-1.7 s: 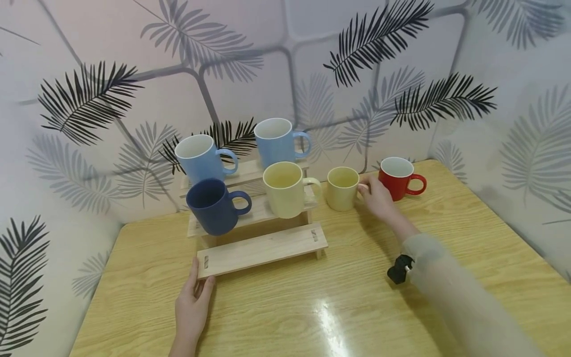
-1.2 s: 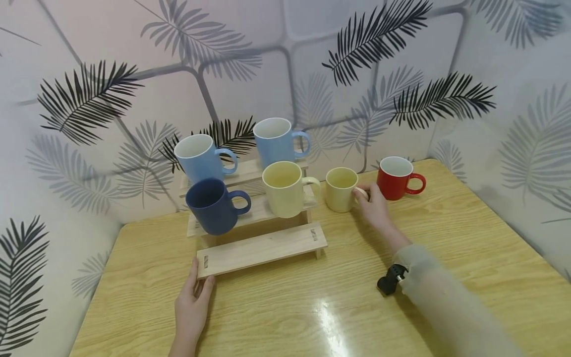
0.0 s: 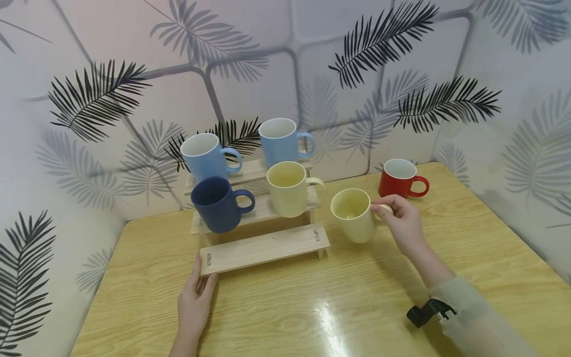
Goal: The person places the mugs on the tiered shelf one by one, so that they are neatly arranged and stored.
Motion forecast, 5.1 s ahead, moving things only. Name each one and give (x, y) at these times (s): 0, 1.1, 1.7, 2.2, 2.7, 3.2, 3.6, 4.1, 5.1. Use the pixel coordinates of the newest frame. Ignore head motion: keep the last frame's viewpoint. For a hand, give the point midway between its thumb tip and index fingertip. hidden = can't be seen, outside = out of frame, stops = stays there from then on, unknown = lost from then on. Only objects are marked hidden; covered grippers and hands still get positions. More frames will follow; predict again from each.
pale yellow mug: (354, 215) (270, 245) (237, 249) (226, 250) stops
right hand: (367, 202) (293, 232) (262, 235) (252, 236) (253, 236) (252, 238) (255, 238) (271, 242) (335, 231)

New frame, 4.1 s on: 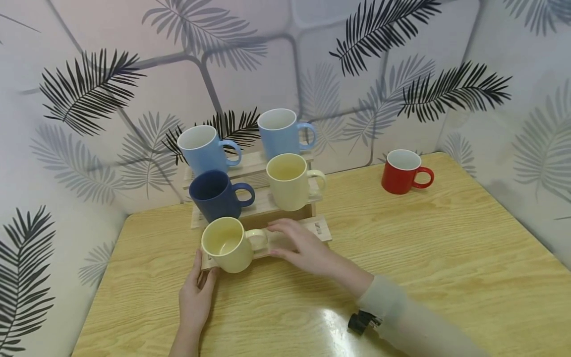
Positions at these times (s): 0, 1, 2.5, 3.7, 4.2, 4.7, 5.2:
red mug with white interior: (401, 173) (401, 173) (402, 172) (395, 176) (386, 189) (366, 196) (329, 216)
right hand: (272, 236) (337, 224) (410, 168) (401, 175) (391, 181) (379, 188) (346, 203)

